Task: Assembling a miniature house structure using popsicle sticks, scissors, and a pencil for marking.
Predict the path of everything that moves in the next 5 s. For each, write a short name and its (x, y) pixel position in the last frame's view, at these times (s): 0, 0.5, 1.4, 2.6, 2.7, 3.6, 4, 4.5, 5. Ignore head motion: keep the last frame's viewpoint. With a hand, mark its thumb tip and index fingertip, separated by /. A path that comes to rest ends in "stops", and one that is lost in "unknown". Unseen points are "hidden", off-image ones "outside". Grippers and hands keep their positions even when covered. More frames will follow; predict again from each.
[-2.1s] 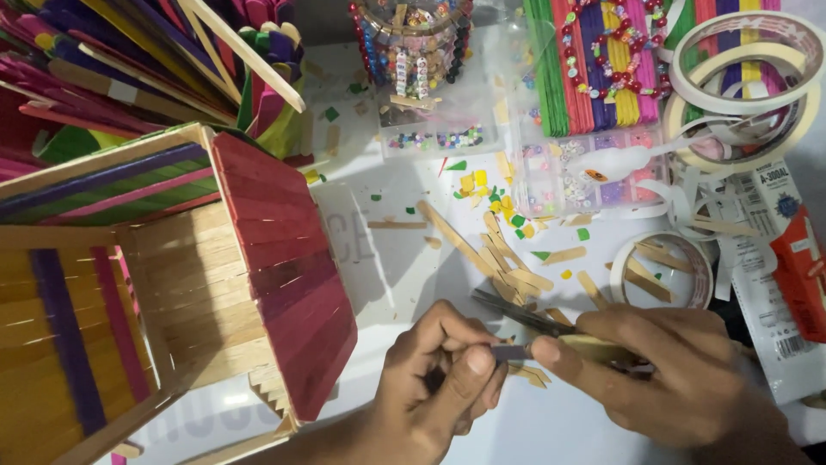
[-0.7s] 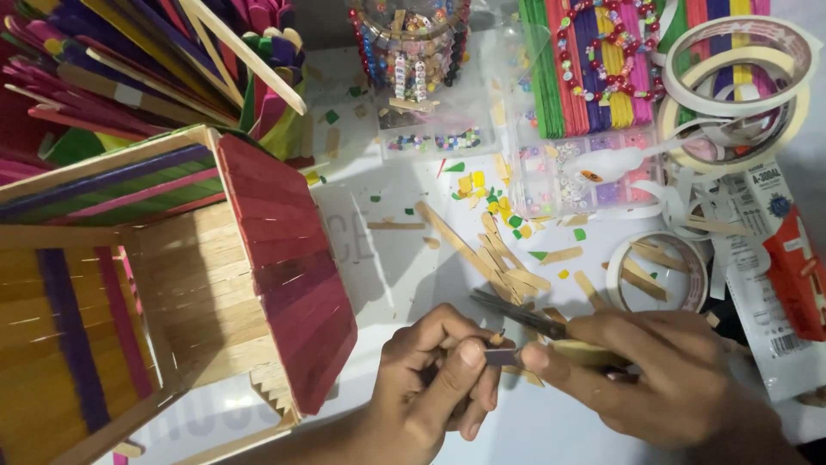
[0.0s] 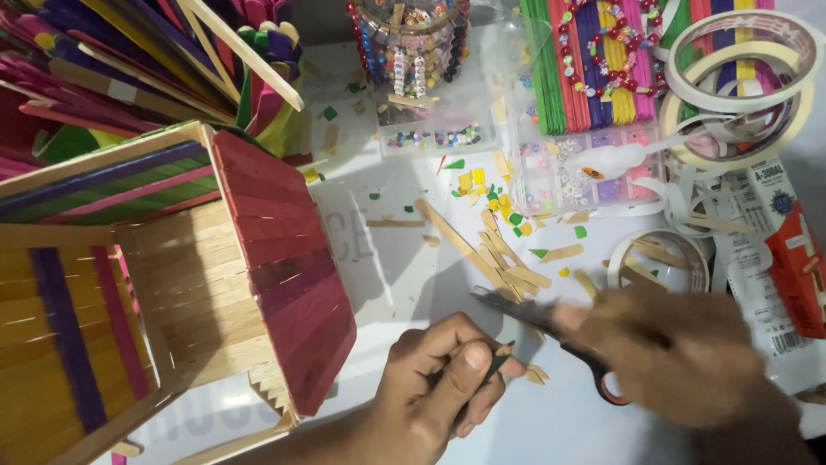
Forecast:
black pencil: (480, 385) (489, 393) (494, 407) (553, 348) (541, 338) (520, 347) (513, 343) (541, 354) (566, 368)
cream utility knife: (632, 333) (654, 330) (604, 285) (617, 261) stops
thin wooden stick strip: hidden hidden hidden (504, 339) (498, 336) (480, 327) (475, 327) (491, 339) (505, 374)
angle-cut popsicle stick piece: hidden hidden hidden (505, 346) (501, 343) (481, 332) (475, 331) (491, 341) (506, 379)
left hand: (480, 347)/(498, 373) (486, 352)/(506, 386) (491, 367)/(501, 352) (450, 340)/(458, 350) (444, 338)/(457, 348) (442, 334)/(448, 330) (425, 332)/(440, 324) (472, 351)/(462, 348) (488, 390)/(479, 358)
right hand: (590, 319)/(561, 316) (595, 321)/(588, 330) (593, 299)/(590, 266) (551, 332)/(535, 337) (544, 324)/(522, 329) (527, 331)/(494, 326) (505, 324)/(497, 325) (536, 348)/(516, 328) (538, 387)/(543, 357)

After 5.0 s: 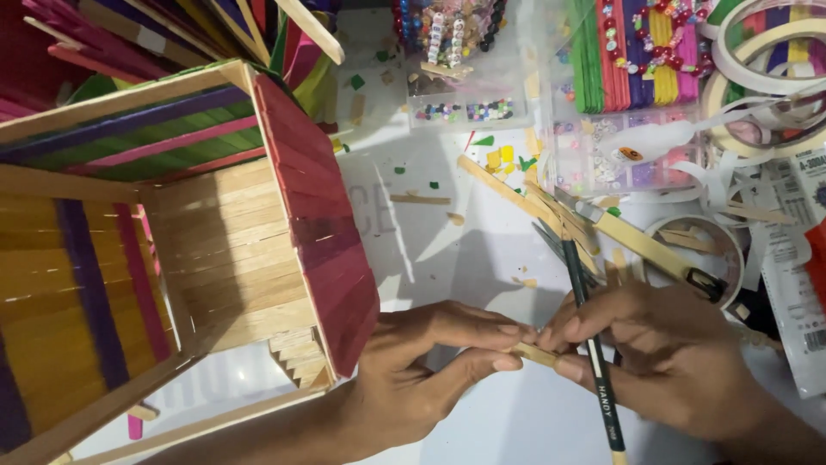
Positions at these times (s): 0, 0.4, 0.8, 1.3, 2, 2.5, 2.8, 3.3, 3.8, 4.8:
black pencil: (594, 349) (593, 352) (647, 343) (610, 338) (545, 322) (546, 330) (560, 327) (560, 330) (560, 328) (647, 340)
thin wooden stick strip: (532, 351) (532, 354) (550, 360) (545, 328) (506, 310) (505, 310) (511, 309) (513, 309) (510, 312) (505, 312)
angle-cut popsicle stick piece: (533, 357) (535, 359) (555, 366) (545, 332) (506, 313) (505, 313) (511, 313) (513, 313) (510, 315) (505, 315)
left hand: (518, 364)/(510, 331) (509, 365)/(499, 351) (494, 358)/(495, 360) (499, 346)/(503, 345) (472, 323)/(475, 336) (467, 327)/(476, 328) (470, 327)/(473, 339) (472, 357)/(476, 334) (469, 368)/(482, 328) (471, 371)/(481, 330)
right hand: (563, 368)/(571, 337) (565, 373)/(569, 340) (674, 338)/(619, 328) (570, 341)/(582, 335) (547, 316)/(529, 303) (554, 317)/(529, 301) (570, 320)/(539, 305) (571, 317)/(542, 304) (560, 325)/(541, 306) (579, 338)/(554, 293)

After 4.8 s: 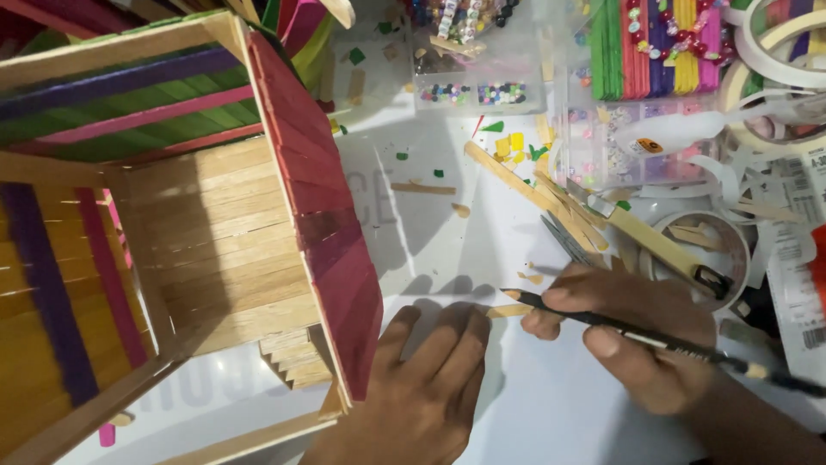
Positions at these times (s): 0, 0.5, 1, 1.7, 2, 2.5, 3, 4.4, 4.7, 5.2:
black pencil: (665, 342) (622, 373) (603, 375) (601, 374) (604, 373) (622, 356) (609, 364) (646, 354) (653, 349) (673, 343)
angle-cut popsicle stick piece: (510, 313) (500, 305) (494, 307) (495, 305) (495, 306) (501, 303) (498, 304) (507, 303) (511, 303) (514, 303)
left hand: (473, 372)/(484, 328) (469, 361)/(471, 325) (463, 363)/(470, 325) (465, 360)/(474, 322) (465, 361)/(472, 321) (468, 360)/(475, 311) stops
right hand: (590, 338)/(564, 290) (525, 338)/(533, 339) (515, 339)/(524, 341) (515, 337)/(522, 341) (516, 340)/(519, 343) (530, 328)/(534, 327) (516, 332)/(526, 332) (553, 325)/(554, 330) (558, 318)/(563, 329) (576, 319)/(581, 326)

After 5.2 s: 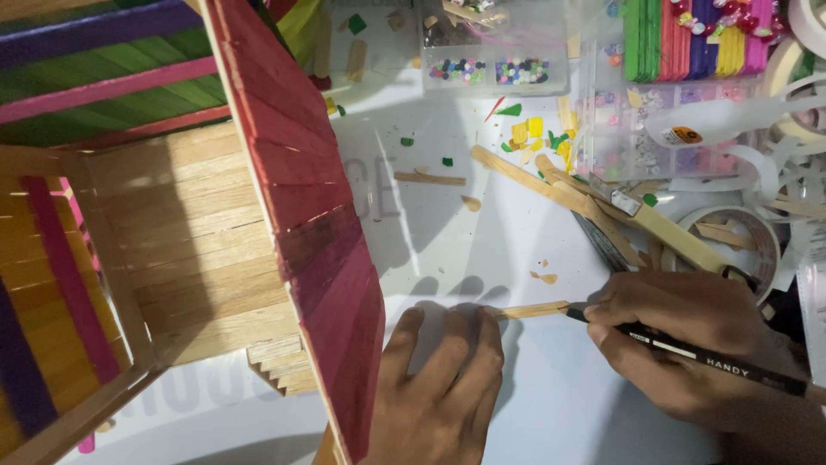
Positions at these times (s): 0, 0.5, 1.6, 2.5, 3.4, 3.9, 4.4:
black pencil: (703, 357) (707, 363) (687, 395) (705, 394) (672, 367) (730, 363) outside
thin wooden stick strip: (529, 307) (539, 314) (572, 314) (571, 316) (558, 323) (577, 283) (576, 285)
angle-cut popsicle stick piece: (532, 311) (540, 317) (570, 316) (570, 316) (552, 324) (557, 320) (557, 320)
left hand: (481, 374)/(488, 319) (495, 386)/(507, 323) (529, 356)/(552, 295) (528, 356)/(551, 299) (488, 333)/(498, 314) (463, 344)/(520, 279) (496, 355)/(533, 304)
right hand: (594, 325)/(600, 334) (587, 326)/(596, 335) (593, 345)/(604, 349) (596, 344)/(604, 348) (577, 311)/(569, 306) (624, 309)/(604, 291) outside/(783, 237)

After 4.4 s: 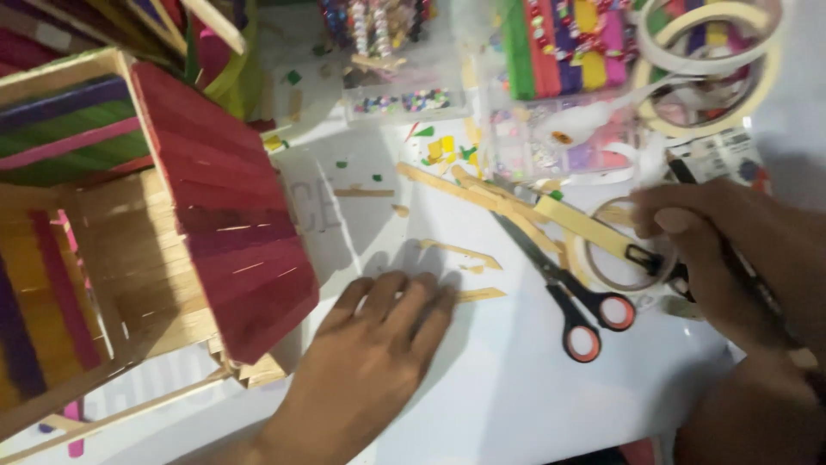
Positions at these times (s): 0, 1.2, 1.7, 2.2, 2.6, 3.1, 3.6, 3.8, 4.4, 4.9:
black pencil: (736, 265) (715, 306) (660, 333) (532, 315) (564, 335) (534, 338) (533, 335) (531, 334) (555, 329) (540, 335)
thin wooden stick strip: (462, 253) (462, 253) (462, 253) (462, 253) (461, 273) (455, 293) stops
angle-cut popsicle stick piece: (478, 296) (467, 331) (466, 335) stops
angle-cut popsicle stick piece: hidden hidden (571, 274) (464, 310) (454, 308) (454, 295) (446, 294) stops
left hand: (425, 329)/(453, 283) (389, 340)/(406, 334) (551, 299)/(564, 252) (412, 308)/(402, 339) (406, 351)/(443, 308) (401, 350)/(439, 281) (409, 323)/(434, 276) (408, 320)/(433, 273) (404, 308)/(432, 273) (407, 304)/(431, 275)
right hand: (673, 213)/(641, 206) (622, 242)/(633, 263) (566, 302)/(582, 293) (491, 249)/(504, 273) (503, 265)/(518, 289) (482, 282)/(500, 301) (480, 288)/(496, 302) (479, 290)/(492, 299) (495, 308)/(509, 303) (483, 298)/(496, 301)

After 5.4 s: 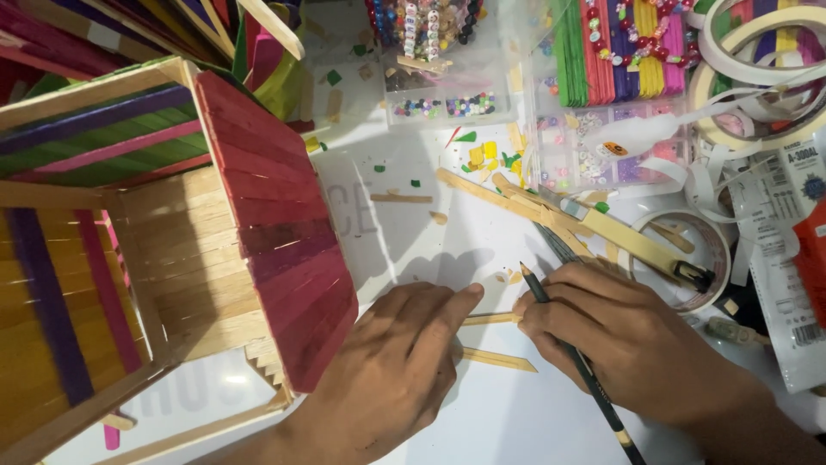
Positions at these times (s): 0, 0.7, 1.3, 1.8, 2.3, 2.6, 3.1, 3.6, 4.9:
black pencil: (581, 366) (580, 368) (607, 377) (601, 367) (604, 370) (598, 372) (591, 380) (573, 375) (570, 336)
thin wooden stick strip: (490, 318) (496, 317) (517, 346) (505, 331) (511, 331) (507, 331) (501, 329) (490, 326) (486, 293)
angle-cut popsicle stick piece: (490, 320) (495, 321) (499, 320) (499, 320) (499, 320) (499, 320) (500, 327) (491, 326) (481, 291)
left hand: (433, 349)/(474, 290) (440, 330)/(474, 304) (496, 378)/(493, 364) (494, 375)/(512, 364) (477, 334)/(478, 321) (469, 332)/(464, 334) (461, 351)/(458, 352) (440, 344)/(451, 345) (412, 318)/(468, 261)
right hand: (519, 317)/(538, 328) (520, 315)/(537, 328) (548, 338)/(554, 341) (537, 329)/(549, 328) (541, 329)/(552, 326) (548, 318)/(570, 353) (529, 323)/(548, 343) (522, 328)/(524, 334) (506, 303)/(514, 292)

